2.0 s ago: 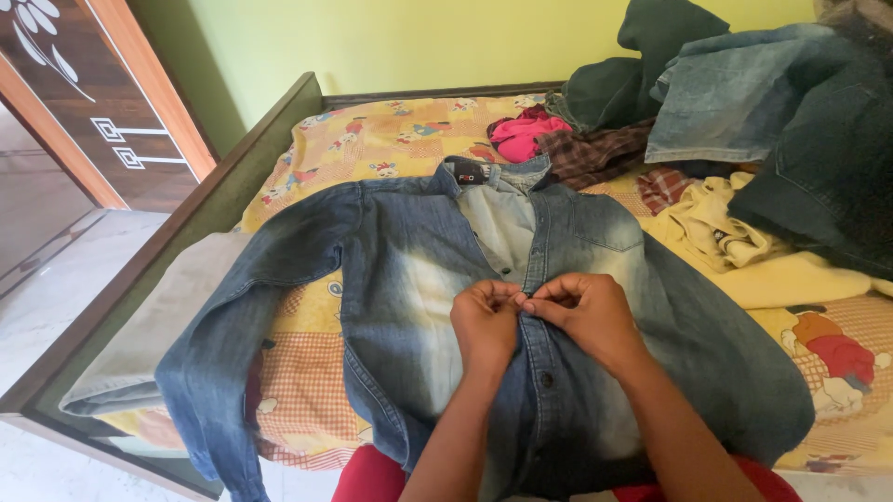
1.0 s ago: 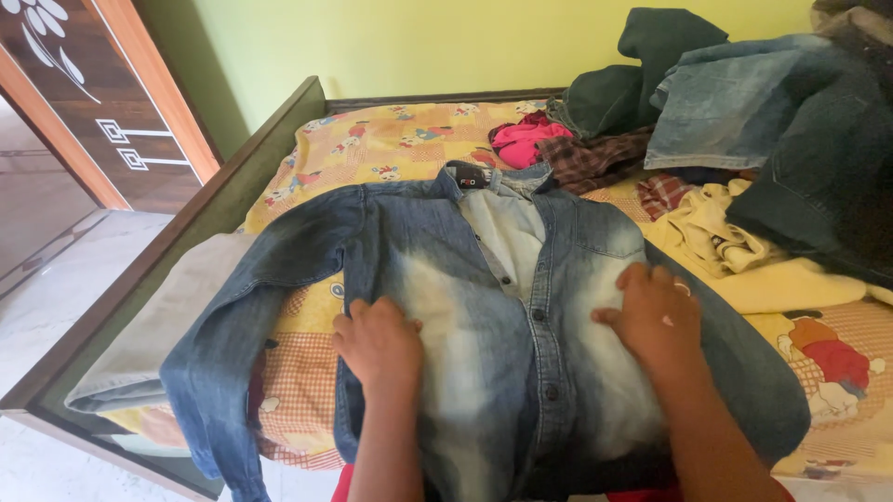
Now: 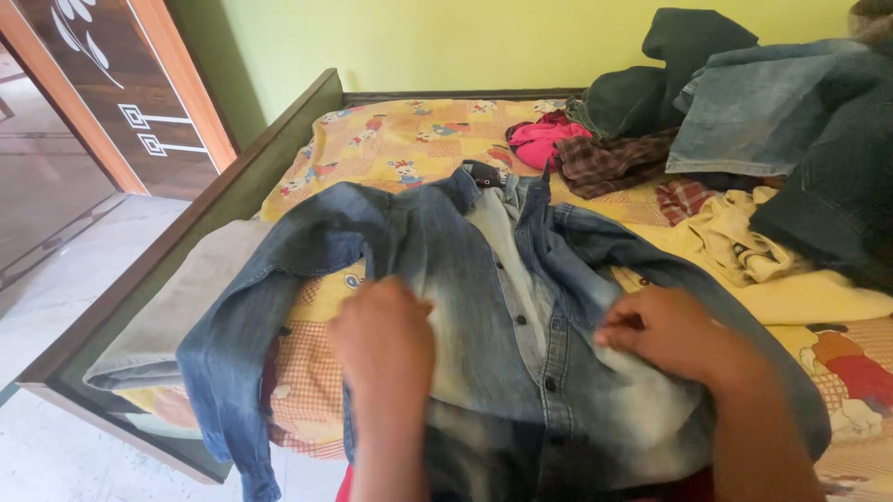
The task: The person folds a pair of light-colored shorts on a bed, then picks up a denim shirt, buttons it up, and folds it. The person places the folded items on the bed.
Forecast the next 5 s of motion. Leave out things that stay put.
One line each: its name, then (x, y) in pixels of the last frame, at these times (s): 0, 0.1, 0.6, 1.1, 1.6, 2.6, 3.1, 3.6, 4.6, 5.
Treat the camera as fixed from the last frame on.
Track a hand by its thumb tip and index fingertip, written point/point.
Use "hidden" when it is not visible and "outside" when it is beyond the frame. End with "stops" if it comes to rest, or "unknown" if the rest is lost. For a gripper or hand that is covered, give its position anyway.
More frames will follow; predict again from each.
faded blue denim shirt: (509, 346) (511, 348) (522, 341) (525, 339) (529, 339) stops
left hand: (424, 302)/(401, 311) (499, 288)/(490, 291) (518, 317)/(514, 312) (521, 300)/(511, 301) (526, 301)/(526, 299) (537, 300)/(538, 290) stops
right hand: (593, 342)/(605, 333) (561, 307)/(576, 318) (546, 324)/(562, 320) (551, 317)/(551, 308) (545, 305)/(553, 290) (548, 305)/(558, 279) (554, 302)/(565, 282) stops

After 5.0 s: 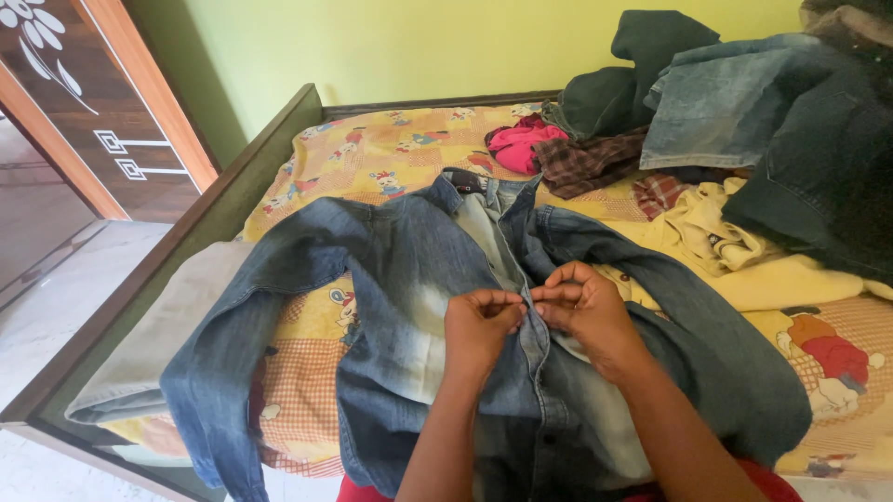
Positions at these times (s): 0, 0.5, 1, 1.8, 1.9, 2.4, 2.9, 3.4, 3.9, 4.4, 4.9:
faded blue denim shirt: (516, 351) (515, 352) (514, 353) (517, 355) (516, 355) (504, 352) (487, 354) (496, 365) (495, 383) (501, 367) (498, 372)
left hand: (519, 307)/(520, 301) (519, 301)/(516, 296) (510, 300)/(480, 283) (514, 303)/(478, 286) (514, 304)/(473, 284) (391, 314)/(352, 305) (309, 338)/(286, 343) (356, 387)/(316, 359) (474, 303)/(479, 288) (477, 311)/(469, 311) (488, 317)/(486, 315)
right hand: (541, 306)/(549, 287) (525, 308)/(548, 287) (526, 306)/(546, 290) (530, 311)/(535, 286) (528, 307)/(535, 283) (596, 293)/(617, 282) (618, 302)/(642, 292) (652, 320)/(661, 285) (572, 291)/(562, 286) (452, 244)/(469, 254) (487, 207)/(488, 190)

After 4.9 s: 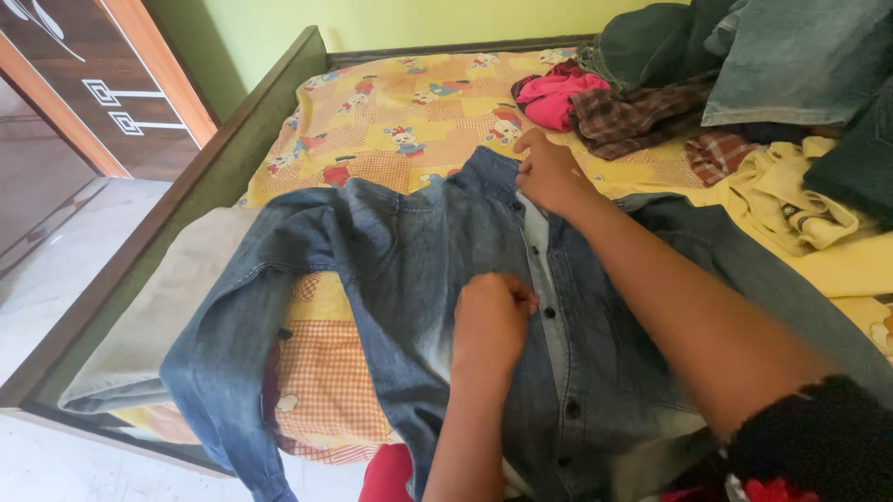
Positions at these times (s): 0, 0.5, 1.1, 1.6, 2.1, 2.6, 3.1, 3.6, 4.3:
left hand: (527, 302)/(525, 299) (540, 310)/(531, 302) (534, 303)/(542, 297) (535, 293)/(535, 287) (540, 292)/(537, 284) (540, 294)/(529, 274) (532, 292)/(526, 261) (540, 295)/(524, 253) (535, 292)/(513, 236)
right hand: (523, 172)/(524, 151) (551, 313)/(570, 310) (562, 301)/(574, 314) (555, 288)/(557, 284) (554, 284)/(553, 294) (561, 279)/(551, 290) (549, 302)/(552, 288) stops

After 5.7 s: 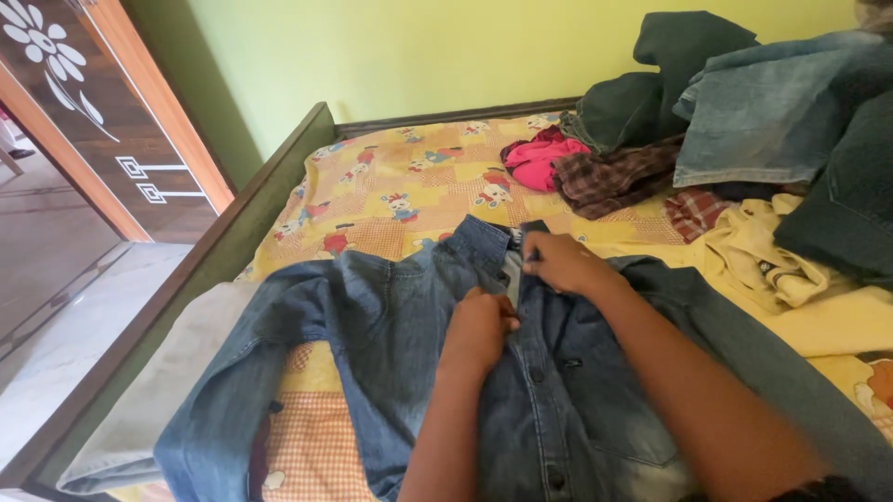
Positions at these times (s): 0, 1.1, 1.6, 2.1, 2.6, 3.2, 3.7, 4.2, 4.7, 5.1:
left hand: (511, 316)/(513, 309) (504, 304)/(504, 299) (508, 303)/(495, 279) (513, 303)/(499, 279) (502, 298)/(488, 275) (501, 296)/(483, 277) (502, 295)/(497, 272) (503, 300)/(465, 271) (508, 296)/(477, 267) (506, 298)/(490, 269)
right hand: (527, 278)/(527, 262) (517, 315)/(519, 318) (522, 298)/(518, 299) (517, 292)/(517, 295) (517, 289)/(514, 295) (519, 290)/(513, 292) (515, 299)/(514, 291) (515, 302)/(511, 290) (519, 296)/(516, 289) (522, 299)/(522, 287)

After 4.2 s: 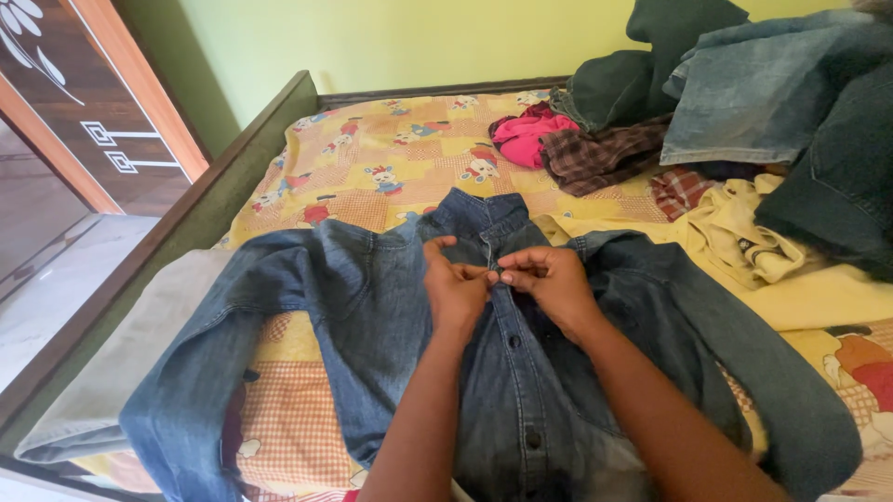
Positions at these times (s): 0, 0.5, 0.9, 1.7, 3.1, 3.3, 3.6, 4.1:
left hand: (492, 274)/(455, 244) (497, 270)/(467, 240) (496, 271)/(479, 242) (496, 271)/(479, 247) (497, 270)/(453, 253) (494, 273)/(453, 251) (492, 267)/(452, 250) (484, 264)/(456, 237)

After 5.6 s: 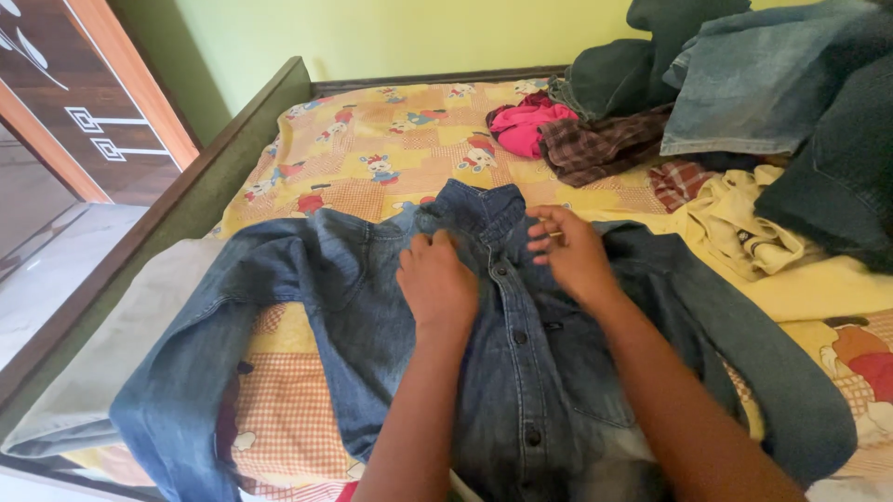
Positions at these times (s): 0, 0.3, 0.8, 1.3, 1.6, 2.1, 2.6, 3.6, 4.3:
faded blue denim shirt: (502, 368) (495, 374) (495, 343) (491, 356) (493, 353) (490, 326) (491, 349) (490, 381) (506, 374)
left hand: (449, 264)/(447, 251) (424, 223)/(422, 219) (391, 182)/(388, 185) (421, 215)/(422, 198) (435, 231)/(443, 225) (442, 153)/(443, 134) (443, 209)/(425, 214) (452, 252)/(449, 216) (433, 183)/(392, 136)
right hand: (542, 251)/(528, 222) (550, 226)/(539, 212) (534, 214)/(539, 226) (545, 203)/(532, 193) (517, 222)/(514, 223) (514, 154)/(525, 122) (513, 196)/(515, 218) (630, 251)/(558, 240) (596, 151)/(576, 128)

